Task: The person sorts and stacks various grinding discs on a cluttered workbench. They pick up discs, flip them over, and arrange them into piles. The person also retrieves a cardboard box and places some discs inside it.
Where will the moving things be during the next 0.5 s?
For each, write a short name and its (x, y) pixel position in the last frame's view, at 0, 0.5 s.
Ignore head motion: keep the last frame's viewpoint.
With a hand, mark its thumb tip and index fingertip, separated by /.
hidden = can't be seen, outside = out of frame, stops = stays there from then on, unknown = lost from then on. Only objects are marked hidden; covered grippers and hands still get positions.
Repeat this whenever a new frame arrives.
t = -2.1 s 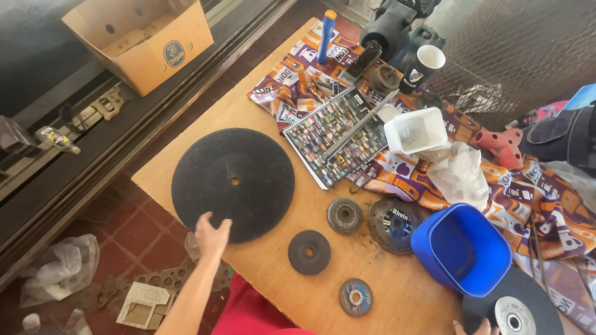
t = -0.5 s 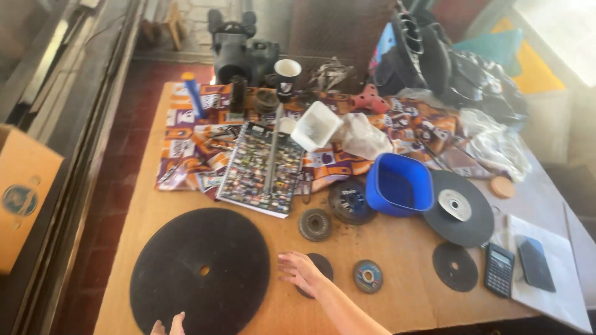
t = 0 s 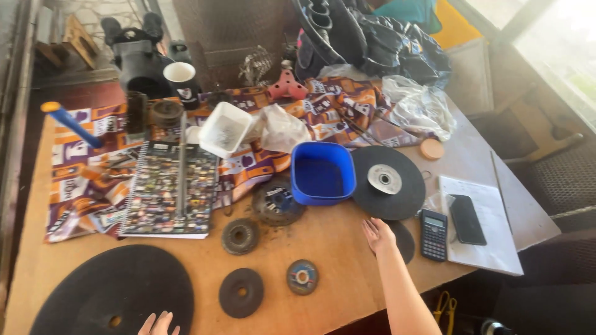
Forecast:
left hand: (169, 314)/(156, 314) (235, 290)/(229, 285)
right hand: (372, 219)/(371, 220) (384, 212)/(384, 216)

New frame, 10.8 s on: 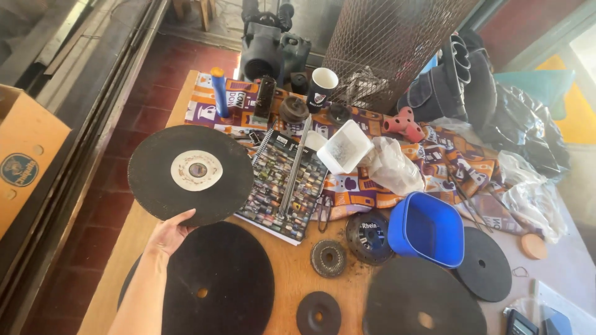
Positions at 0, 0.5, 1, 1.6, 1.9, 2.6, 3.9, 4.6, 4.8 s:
black cutting disc with white label: (192, 174) (199, 183) (196, 184) (199, 186) (199, 186) hidden hidden hidden hidden
plain medium black cutting disc: hidden (298, 199) (290, 200) (286, 225) (286, 225) hidden hidden hidden hidden
left hand: (194, 210)/(188, 198) (195, 211)/(186, 207) (177, 223)/(160, 220) outside outside unknown

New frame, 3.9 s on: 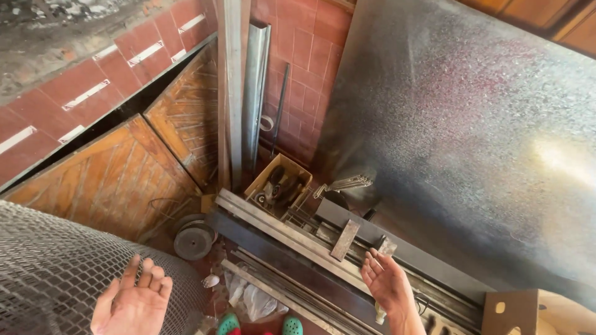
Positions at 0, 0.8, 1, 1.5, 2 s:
left hand: (113, 279)/(138, 257) (158, 165)/(173, 157) (181, 163)/(194, 157) (240, 195)/(237, 194) (243, 193)/(237, 194)
right hand: (380, 255)/(372, 251) (324, 213)/(319, 211) unknown

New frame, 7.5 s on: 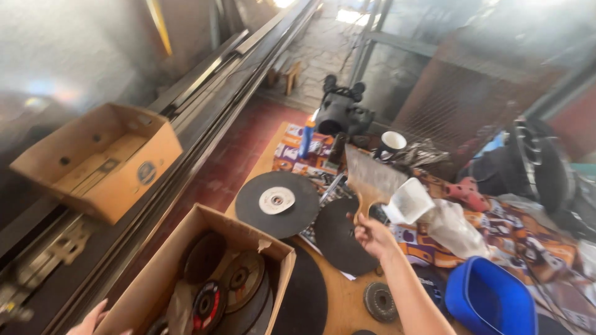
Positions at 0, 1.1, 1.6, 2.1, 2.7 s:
cardboard box of grinding discs: (205, 284) outside stops
wide scraper with wooden handle: (371, 183) (341, 179) stops
small thin black cutting disc: (203, 257) (203, 257) (204, 262) outside outside
left hand: (123, 331)/(105, 297) (198, 260)/(198, 247) (185, 275)/(195, 276) outside outside
right hand: (358, 216)/(359, 216) (355, 222)/(357, 219) outside outside outside

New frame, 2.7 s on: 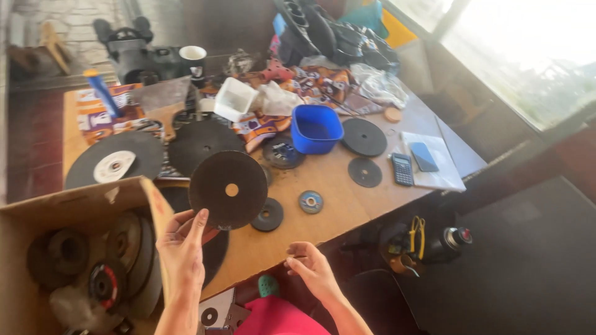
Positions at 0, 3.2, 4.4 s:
small thin black cutting disc: (229, 190) hidden (361, 146)
reddish flap disc: (106, 284) (65, 246) (237, 143)
left hand: (204, 211)/(198, 213) (42, 254)/(56, 274) (216, 144)/(216, 138)
right hand: (289, 259)/(288, 249) (279, 174)/(287, 161) (263, 137)/(262, 128)

